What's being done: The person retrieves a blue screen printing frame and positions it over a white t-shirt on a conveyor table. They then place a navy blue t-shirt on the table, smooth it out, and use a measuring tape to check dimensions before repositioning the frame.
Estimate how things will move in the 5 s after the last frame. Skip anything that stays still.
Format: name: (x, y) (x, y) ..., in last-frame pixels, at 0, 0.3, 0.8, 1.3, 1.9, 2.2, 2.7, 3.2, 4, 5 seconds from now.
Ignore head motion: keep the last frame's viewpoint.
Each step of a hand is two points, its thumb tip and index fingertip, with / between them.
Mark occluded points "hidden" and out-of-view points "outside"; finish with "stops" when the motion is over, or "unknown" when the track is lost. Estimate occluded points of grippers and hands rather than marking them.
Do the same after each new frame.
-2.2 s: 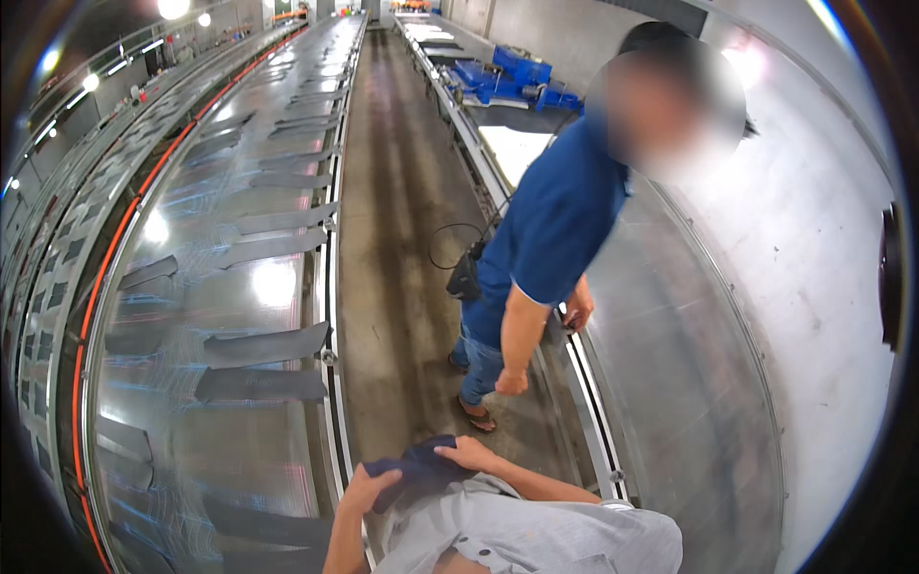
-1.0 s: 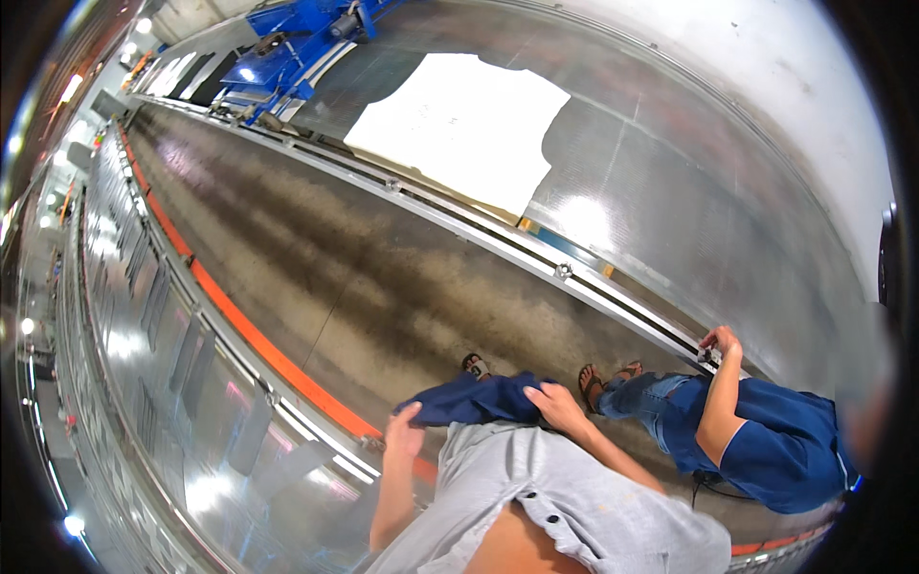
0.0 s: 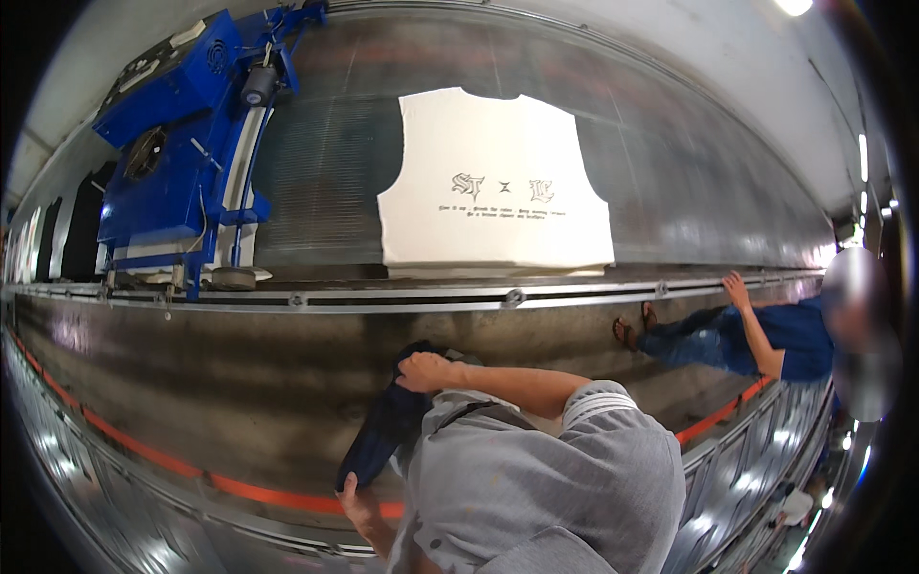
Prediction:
navy blue t-shirt: (385, 422) (306, 415) (225, 381) (122, 383) (75, 342) (63, 359) (50, 348) (41, 339) (28, 331) (19, 329)
left hand: (348, 477)/(352, 464) (232, 455)/(232, 443) (164, 387)/(166, 373) (101, 401)/(97, 395) (59, 354)/(60, 348) (60, 379)/(62, 377) (42, 364)/(44, 363) (31, 358)/(31, 358) (19, 342)/(20, 341) unknown
right hand: (398, 381)/(411, 375) (373, 360)/(386, 364) (272, 378)/(274, 382) (125, 367)/(135, 361) (70, 329)/(72, 330) (55, 345)/(60, 344) (45, 329)/(48, 331) (35, 314)/(40, 309) (25, 312)/(26, 312) (17, 313)/(17, 313)

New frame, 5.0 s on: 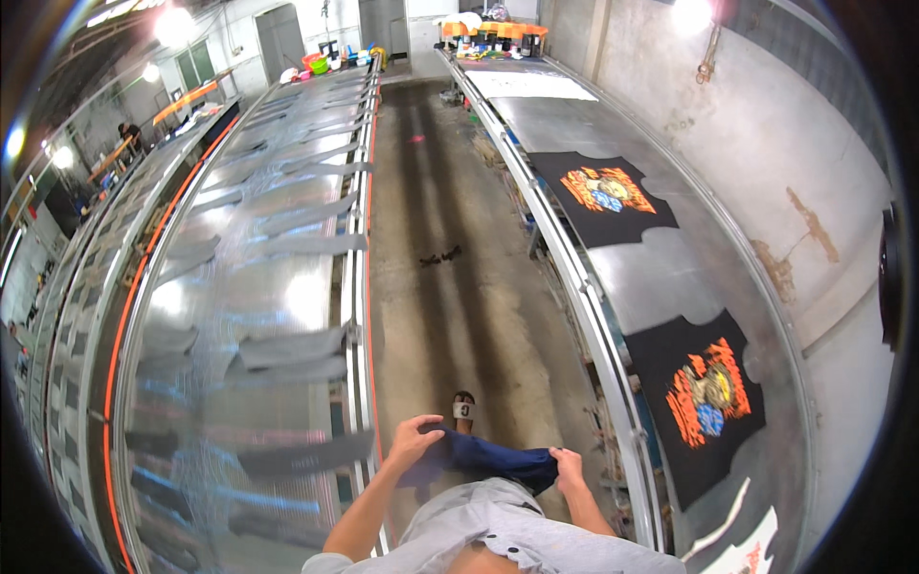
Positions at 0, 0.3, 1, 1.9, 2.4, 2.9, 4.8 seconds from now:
navy blue t-shirt: (481, 459) (443, 337) (426, 181) (495, 62) (505, 67) (505, 67) hidden
left hand: (440, 436)/(440, 422) (402, 342)/(398, 327) (401, 156)/(402, 152) (418, 82)/(419, 83) (408, 106)/(405, 109) (396, 102)/(395, 104) (326, 68)/(324, 72)
right hand: (551, 448)/(549, 450) (479, 298)/(483, 305) (454, 170)/(461, 181) (495, 38)/(502, 37) (477, 56)/(482, 57) (421, 59)/(419, 61) (314, 71)/(313, 73)

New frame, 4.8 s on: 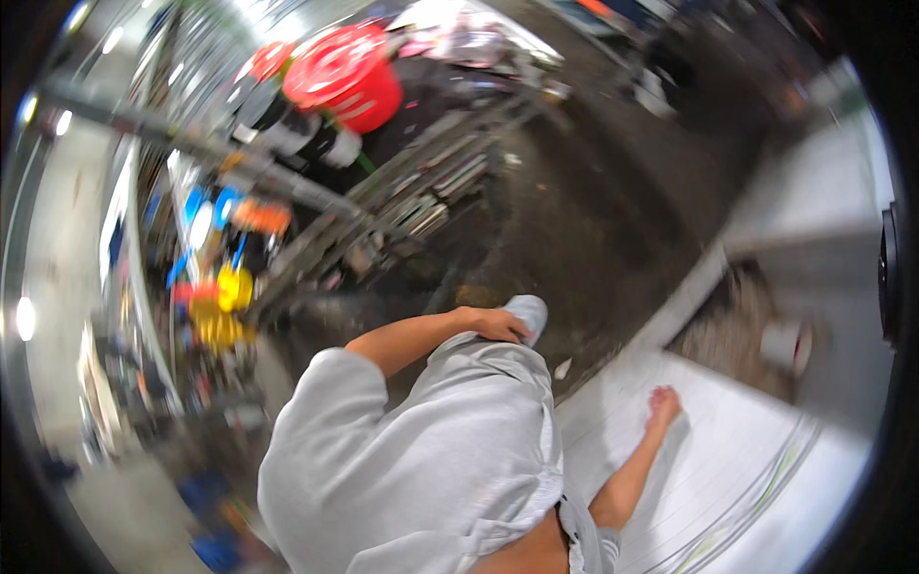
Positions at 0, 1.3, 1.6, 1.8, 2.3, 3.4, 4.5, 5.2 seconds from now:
left hand: (518, 343)/(528, 336) (679, 167)/(673, 174) (689, 112)/(682, 114) (717, 76)/(714, 78) (740, 63)/(737, 66) (769, 41)/(766, 42) (808, 68)/(807, 70) (805, 46)/(803, 46)
right hand: (666, 388)/(666, 384) (757, 142)/(754, 144) (782, 200)/(780, 203) (779, 195)/(777, 195) (793, 119)/(792, 121) (809, 80)/(808, 81) (835, 86)/(834, 86) (825, 77)/(825, 79)

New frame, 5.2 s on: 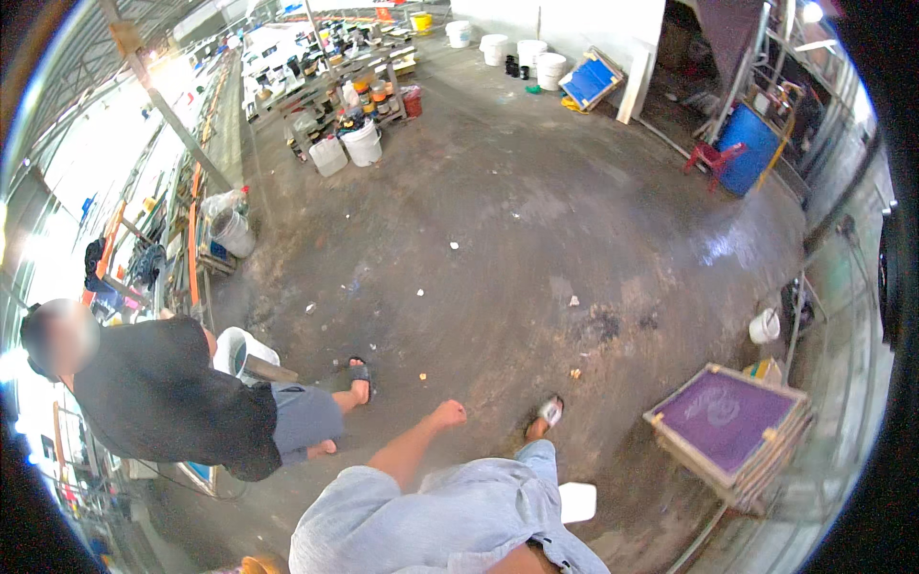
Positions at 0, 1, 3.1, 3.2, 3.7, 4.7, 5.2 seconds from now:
left hand: (465, 421)/(464, 419) (554, 246)/(550, 250) (575, 114)/(574, 119) (567, 108)/(567, 111) (552, 81)/(553, 84) (517, 75)/(518, 78) (489, 74)/(490, 77)
right hand: (565, 491)/(564, 494) (652, 273)/(653, 276) (616, 95)/(615, 97) (610, 95)/(609, 97) (611, 91)/(612, 93) (552, 71)/(552, 73) (534, 72)/(535, 73)

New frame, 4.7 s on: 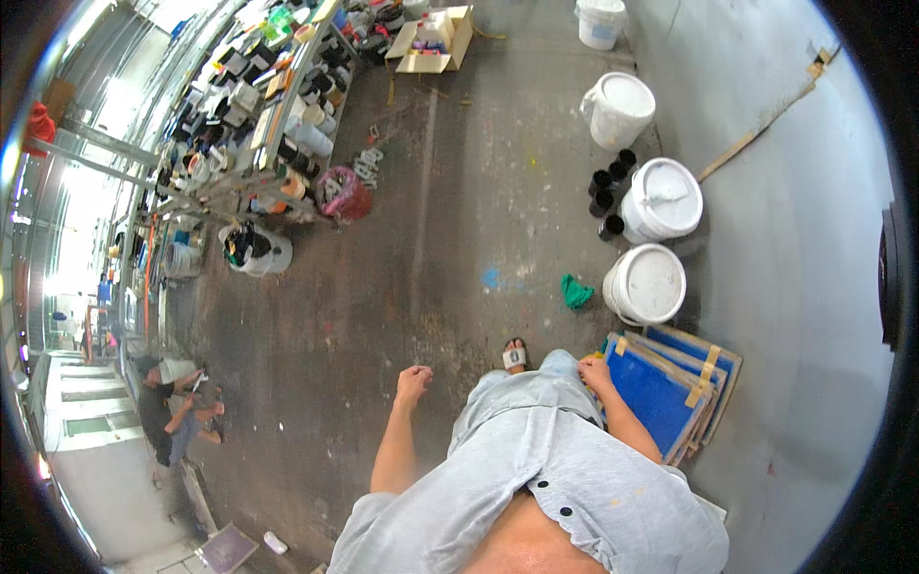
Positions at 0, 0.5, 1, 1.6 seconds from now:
left hand: (430, 372)/(434, 372) (449, 271)/(450, 275) (459, 182)/(457, 189) (463, 19)/(463, 24)
right hand: (581, 365)/(579, 366) (598, 287)/(600, 291) (546, 94)/(546, 97) (585, 103)/(585, 105)

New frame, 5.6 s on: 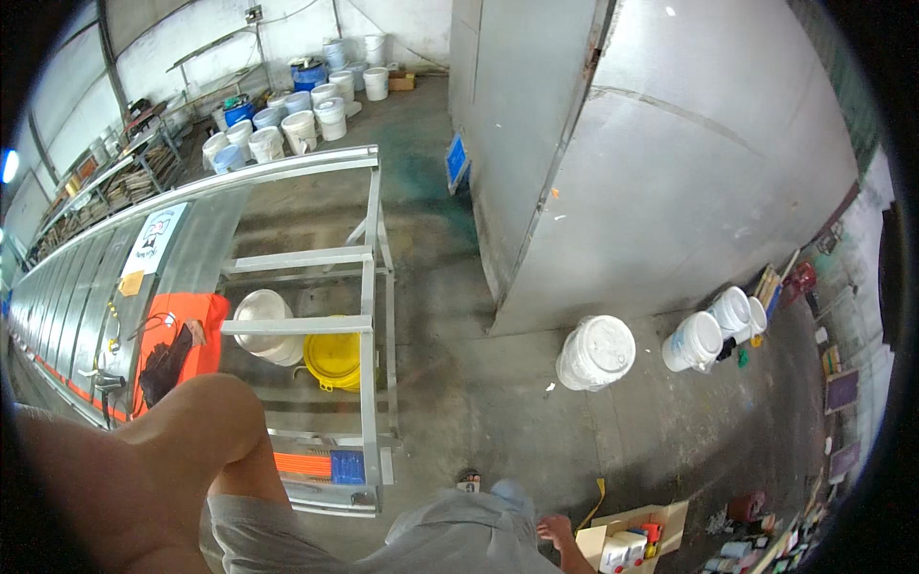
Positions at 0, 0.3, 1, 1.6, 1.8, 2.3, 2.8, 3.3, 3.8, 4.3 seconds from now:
blue screen printing frame: (457, 162) (457, 162) (457, 162) (457, 162) (457, 162) (447, 161) (381, 124) (362, 64) (396, 67) (491, 73)
right hand: (547, 515)/(542, 519) (549, 447)/(547, 451) (444, 239)/(445, 243) (483, 213)/(488, 216) (475, 187)/(482, 188) (448, 177)/(453, 181) (432, 131)/(425, 134) (437, 84)/(419, 86) (429, 74)/(420, 84) (426, 82)/(436, 97)

